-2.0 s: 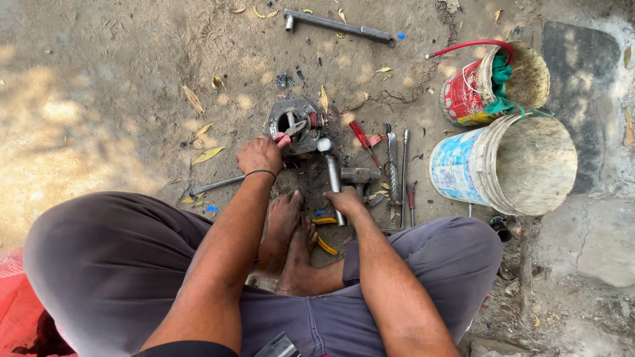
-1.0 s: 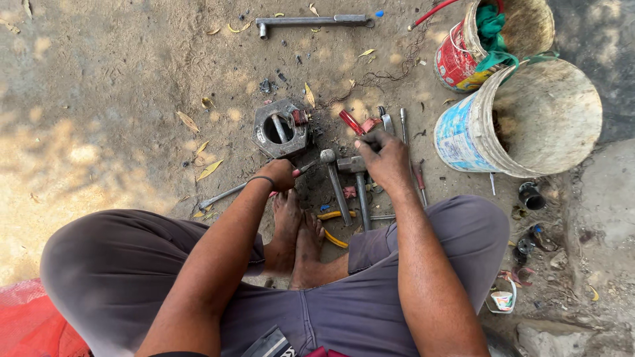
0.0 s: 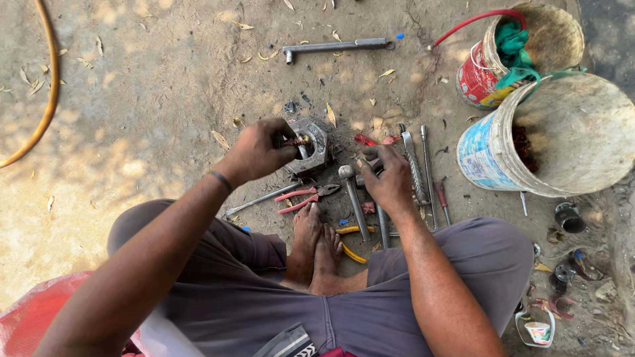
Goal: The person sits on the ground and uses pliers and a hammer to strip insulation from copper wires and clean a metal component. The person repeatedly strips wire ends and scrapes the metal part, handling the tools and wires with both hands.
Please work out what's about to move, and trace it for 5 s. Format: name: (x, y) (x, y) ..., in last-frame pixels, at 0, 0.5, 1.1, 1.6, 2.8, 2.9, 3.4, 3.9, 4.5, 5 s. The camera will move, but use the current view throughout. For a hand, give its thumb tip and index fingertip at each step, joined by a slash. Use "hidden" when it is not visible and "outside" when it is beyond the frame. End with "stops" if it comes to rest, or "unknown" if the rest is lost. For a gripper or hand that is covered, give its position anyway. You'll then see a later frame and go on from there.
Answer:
small bobbin wound with copper wire: (297, 141) (330, 149) (360, 136) (397, 134) (374, 145) (380, 145) (405, 147) (344, 162) hidden hidden
tangle of loose copper wire: hidden hidden (331, 112) (381, 100) hidden hidden (361, 149) (332, 155) (274, 142) (279, 144)
left hand: (292, 152)/(289, 143) (305, 145)/(309, 145) (230, 79)/(248, 85) (232, 78)/(252, 84) (324, 167)/(313, 154) (323, 166)/(310, 154) (308, 146)/(291, 152) (321, 166)/(294, 160) (322, 169)/(339, 153) (336, 177)/(333, 164)
right hand: (358, 163)/(365, 150) (342, 155)/(340, 163) (377, 152)/(369, 153) (401, 149)/(393, 151) (353, 140)/(360, 154) (366, 138)/(366, 150) (411, 132)/(412, 149) (328, 168)/(346, 149) (337, 166)/(335, 179) (341, 160)/(336, 166)

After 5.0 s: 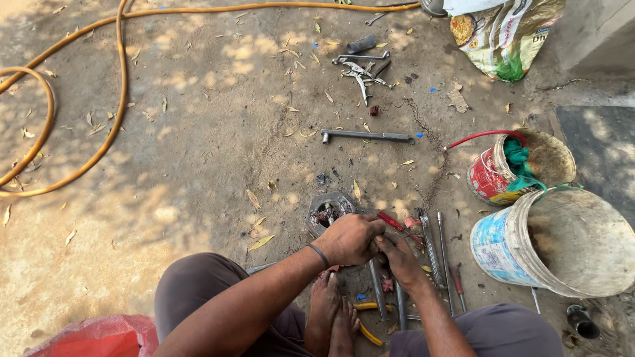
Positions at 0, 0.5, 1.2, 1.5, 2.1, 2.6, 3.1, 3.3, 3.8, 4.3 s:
small bobbin wound with copper wire: hidden (389, 233) (391, 229) (397, 224) (382, 224) (379, 222) (382, 228) (391, 225) stops
tangle of loose copper wire: (328, 211) (329, 235) (329, 270) (323, 257) (312, 234) (312, 227) hidden hidden hidden (348, 265)
left hand: (377, 249)/(376, 236) (377, 238)/(385, 226) (378, 236)/(376, 224) (371, 224)/(373, 208) (375, 232)/(368, 219) (373, 227)/(366, 215) (355, 211)/(348, 205) (373, 217)/(388, 201) (377, 219)/(384, 215) (382, 225)/(384, 225)
right hand: (376, 234)/(368, 239) (393, 227)/(379, 234) (386, 238)/(388, 216) (392, 231)/(392, 221) (380, 230)/(380, 230) (375, 229)/(381, 236) (382, 238)/(384, 226) (392, 235)/(396, 226) (395, 231)/(398, 221) (402, 235)/(399, 227)

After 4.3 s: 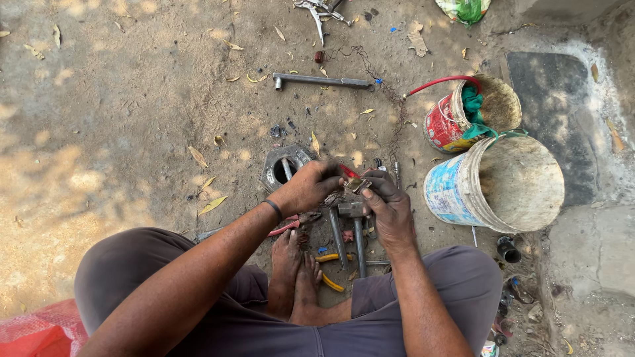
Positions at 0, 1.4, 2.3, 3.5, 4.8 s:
tangle of loose copper wire: (309, 224) (335, 196) (341, 190) (326, 177) hidden
left hand: (344, 181)/(345, 180) (334, 188)/(345, 175) (328, 177)/(329, 181) (325, 148)/(313, 148) (349, 194)/(335, 187)
right hand: (364, 190)/(361, 181) (356, 191)/(353, 188) (358, 189)/(357, 185) (345, 191)/(346, 190) (361, 186)/(360, 182)

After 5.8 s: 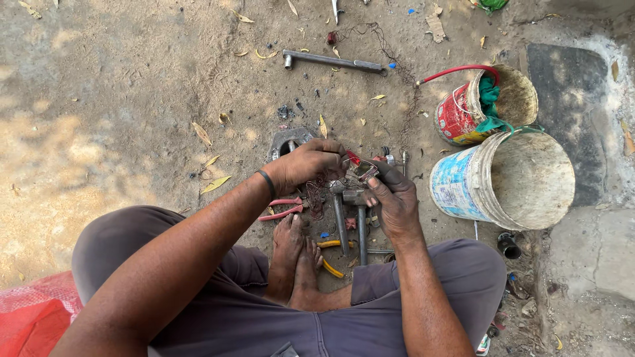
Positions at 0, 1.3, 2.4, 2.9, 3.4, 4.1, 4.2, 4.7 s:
small bobbin wound with copper wire: (365, 172) (348, 177) (380, 165) (364, 173) (382, 162) (366, 173) stops
tangle of loose copper wire: (316, 193) hidden hidden (342, 204) (340, 198) (337, 190) stops
left hand: (342, 164)/(347, 167) (350, 154)/(328, 157) (362, 187)/(368, 183) (315, 140)/(333, 112) (356, 181)/(347, 173) (332, 163)/(348, 152) (343, 159)/(348, 153) (367, 187)/(364, 174)
right hand: (371, 182)/(369, 167) (343, 185)/(349, 179) (376, 171)/(383, 166) (360, 180)/(370, 177) (378, 169)/(385, 168) (364, 182)/(371, 178) (366, 182)/(373, 177) (359, 175)/(366, 174)

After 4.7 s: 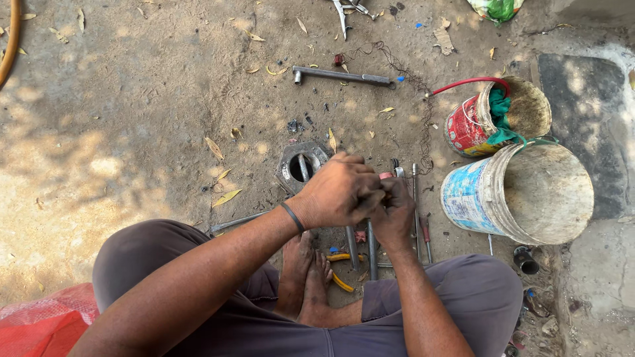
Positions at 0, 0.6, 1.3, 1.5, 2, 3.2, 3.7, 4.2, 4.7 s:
small bobbin wound with copper wire: (373, 187) (374, 186) (391, 180) (369, 194) (381, 188) (374, 187) (395, 178) (371, 191) (390, 186)
tangle of loose copper wire: (345, 205) (346, 204) (360, 227) (358, 221) (353, 207) (338, 218) (365, 233) (347, 232) (352, 228)
left hand: (375, 202)/(373, 189) (341, 159)/(375, 121) (365, 199)/(351, 198) (367, 177)/(356, 177) (346, 181)/(379, 139) (333, 145)/(325, 147) (361, 193)/(356, 181) (329, 143)/(315, 141) (357, 201)/(353, 185)
right hand: (368, 189)/(375, 188) (375, 197)/(384, 188) (389, 189)/(395, 184) (362, 195)/(366, 193) (381, 197)/(386, 190) (373, 195)/(377, 187) (395, 188)/(401, 183) (374, 201)/(380, 194) (392, 192)/(397, 186)

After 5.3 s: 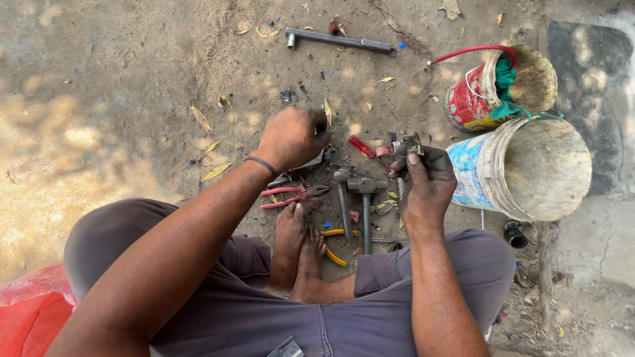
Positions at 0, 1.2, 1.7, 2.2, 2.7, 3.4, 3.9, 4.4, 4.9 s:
small bobbin wound with copper wire: (412, 148) (487, 149) (349, 169) (364, 172) hidden hidden hidden hidden hidden
tangle of loose copper wire: (310, 198) (303, 187) (319, 195) (318, 195) (301, 182) (379, 154) (369, 164) (356, 153) (347, 163)
left hand: (330, 134)/(320, 131) (342, 143)/(330, 140) (354, 154)/(341, 153) (358, 155)/(347, 153) (343, 139)/(334, 131) (318, 67)/(303, 45) (361, 185)/(361, 160) (350, 163)/(332, 161) (340, 173)/(339, 160)
right hand: (409, 157)/(414, 148) (497, 153)/(504, 145) (347, 175)/(344, 162) (356, 177)/(364, 165) (357, 196)/(365, 177) (356, 158)/(354, 170) (394, 153)/(365, 139) (378, 151)/(362, 168) (347, 170)/(355, 162)

